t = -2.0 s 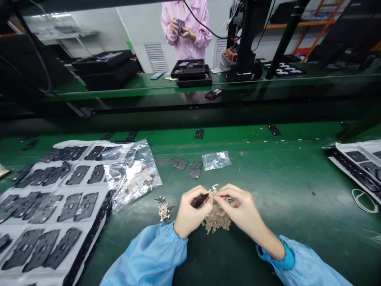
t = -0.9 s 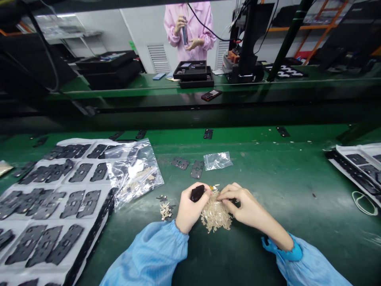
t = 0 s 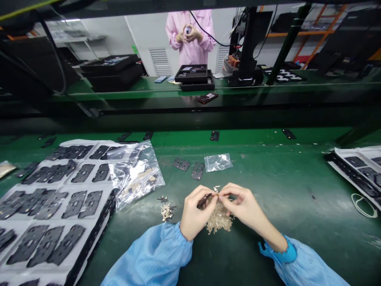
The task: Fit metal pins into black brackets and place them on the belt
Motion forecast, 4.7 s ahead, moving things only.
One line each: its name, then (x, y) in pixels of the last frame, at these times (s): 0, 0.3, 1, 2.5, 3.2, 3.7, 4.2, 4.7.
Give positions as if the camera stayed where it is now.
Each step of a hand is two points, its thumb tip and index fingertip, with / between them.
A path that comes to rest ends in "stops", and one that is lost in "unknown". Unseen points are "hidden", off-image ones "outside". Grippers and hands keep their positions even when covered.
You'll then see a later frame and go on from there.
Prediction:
black plastic bracket: (204, 201) (203, 200) (207, 202) (201, 196) (201, 184) (202, 185) (203, 186) (208, 189)
left hand: (216, 199)/(218, 198) (213, 199)/(215, 204) (214, 201)/(217, 196) (215, 195)/(217, 197) (204, 185)/(202, 179) (205, 186)/(204, 180) (206, 186)/(205, 181) (211, 190)/(209, 183)
right hand: (220, 197)/(218, 200) (220, 200)/(218, 204) (224, 190)/(224, 193) (219, 194)/(220, 197) (219, 195)/(211, 195) (219, 194)/(211, 196) (222, 191)/(214, 193) (217, 195)/(217, 198)

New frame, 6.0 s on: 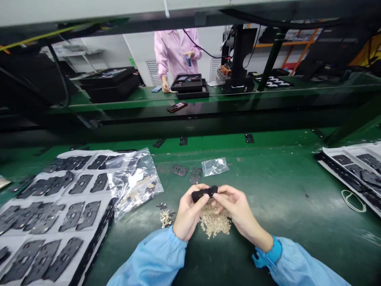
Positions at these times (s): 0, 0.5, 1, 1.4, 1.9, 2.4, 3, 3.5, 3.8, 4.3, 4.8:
black plastic bracket: (204, 194) (205, 200) (206, 201) (206, 203) (208, 203) (216, 149) (225, 142) stops
black plastic bracket: (249, 138) (249, 138) (249, 138) (249, 138) (249, 138) (249, 138) (187, 154) (139, 167) outside (100, 234) (83, 260)
left hand: (205, 194)/(205, 190) (207, 198)/(209, 197) (209, 201)/(212, 202) (210, 199)/(209, 205) (210, 200)/(210, 204) (212, 205)/(214, 185) (195, 193)/(201, 187) (165, 170)/(170, 165) (133, 177)/(142, 169) (159, 206)/(159, 206) (161, 205)/(164, 199)
right hand: (214, 197)/(214, 194) (218, 200)/(212, 203) (226, 201)/(214, 202) (221, 201)/(212, 205) (223, 201)/(212, 204) (224, 157)/(219, 158) (197, 141)/(199, 137) (181, 156)/(178, 156) (171, 192)/(167, 189) (178, 205)/(176, 206) (183, 206)/(184, 208)

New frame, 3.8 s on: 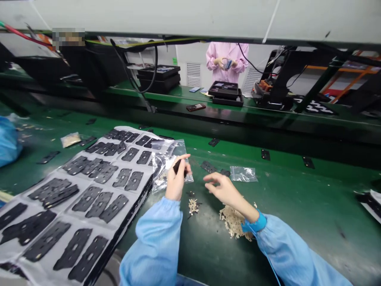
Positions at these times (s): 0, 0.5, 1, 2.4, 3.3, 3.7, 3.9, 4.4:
black plastic bracket: (179, 167) (184, 197) (201, 207) (262, 185) (259, 185) (257, 182) (259, 187) (258, 188)
small metal pin strip: hidden hidden (201, 195) (247, 196) (246, 199) (243, 195) (246, 197) (245, 200)
left hand: (186, 162)/(190, 157) (191, 193)/(190, 194) (198, 192)/(199, 189) (248, 199)/(247, 204) (243, 199)/(242, 203) (242, 195)/(241, 196) (246, 199)/(245, 201) (241, 201)/(244, 204)
right hand: (207, 185)/(203, 181) (211, 198)/(207, 198) (220, 200)/(218, 202) (250, 198)/(250, 198) (251, 197)/(249, 202) (254, 204)/(244, 200) (250, 199)/(247, 200) (248, 204)/(246, 206)

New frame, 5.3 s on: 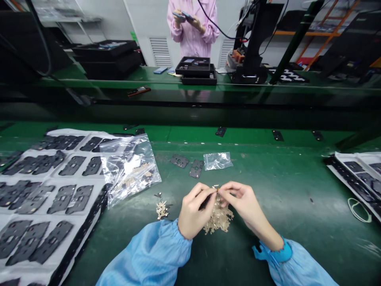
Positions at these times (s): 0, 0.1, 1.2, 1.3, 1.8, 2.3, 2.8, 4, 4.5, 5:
black plastic bracket: (205, 202) (205, 202) (198, 194) (199, 195) (188, 183) (199, 177) stops
small metal pin strip: (217, 191) (217, 191) (216, 189) (217, 189) (212, 193) (206, 186) hidden hidden hidden hidden
left hand: (214, 196)/(219, 192) (214, 196)/(220, 192) (212, 188)/(214, 189) (213, 190)/(216, 191) (194, 181)/(192, 180) (201, 181)/(199, 174) stops
right hand: (218, 191)/(220, 193) (218, 192)/(218, 193) (219, 188)/(219, 188) (220, 189)/(219, 190) (219, 193)/(214, 195) (221, 191)/(211, 190) (222, 189)/(211, 187) (221, 188)/(211, 183) (220, 189)/(210, 185) (221, 189)/(212, 187)

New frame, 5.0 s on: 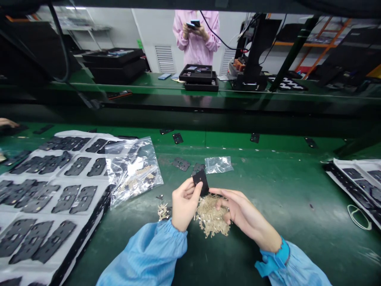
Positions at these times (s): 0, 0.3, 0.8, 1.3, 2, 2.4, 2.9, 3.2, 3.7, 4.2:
black plastic bracket: (201, 183) (203, 184) (207, 188) (209, 190) (213, 194) (215, 197) (216, 198) (220, 197) (210, 200) (233, 140)
left hand: (203, 183)/(202, 177) (205, 184)/(204, 178) (210, 187)/(209, 182) (210, 189)/(212, 182) (212, 193)/(213, 187) (215, 197)/(218, 197) (215, 200)/(220, 201) (216, 204)/(225, 200) (214, 194)/(211, 200) (187, 172)/(189, 177)
right hand: (222, 191)/(213, 189) (224, 191)/(216, 190) (217, 194)/(216, 198) (219, 198)/(217, 199) (221, 195)/(220, 193) (226, 198)/(217, 198) (231, 202)/(218, 198) (228, 200)/(218, 200) (221, 201)/(213, 203) (237, 141)/(235, 141)

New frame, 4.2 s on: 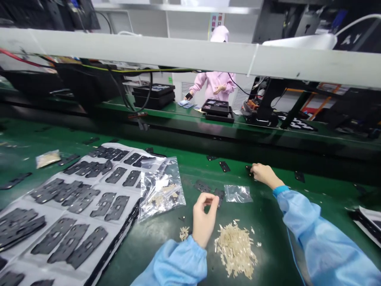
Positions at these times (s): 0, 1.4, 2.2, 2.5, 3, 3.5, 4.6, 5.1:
black plastic bracket: (250, 170) (291, 182) stops
black plastic bracket: (211, 157) (187, 202) (175, 212) (195, 211) (224, 214) (225, 223) (223, 223) (220, 218)
small metal pin strip: hidden hidden hidden hidden (248, 220) (243, 221) (241, 224) (238, 220)
left hand: (217, 197)/(217, 202) (205, 206)/(205, 202) (187, 220)/(183, 221) (214, 225)/(208, 222) (248, 221)/(244, 224) (244, 226)/(242, 231) (239, 226)/(239, 231) (235, 222)/(235, 224)
right hand: (254, 171)/(252, 171) (257, 205)/(248, 201) (254, 211)/(247, 210) (245, 228)/(237, 220) (256, 225)/(250, 220) (246, 224)/(244, 225) (248, 224)/(246, 229) (247, 227)/(239, 227)

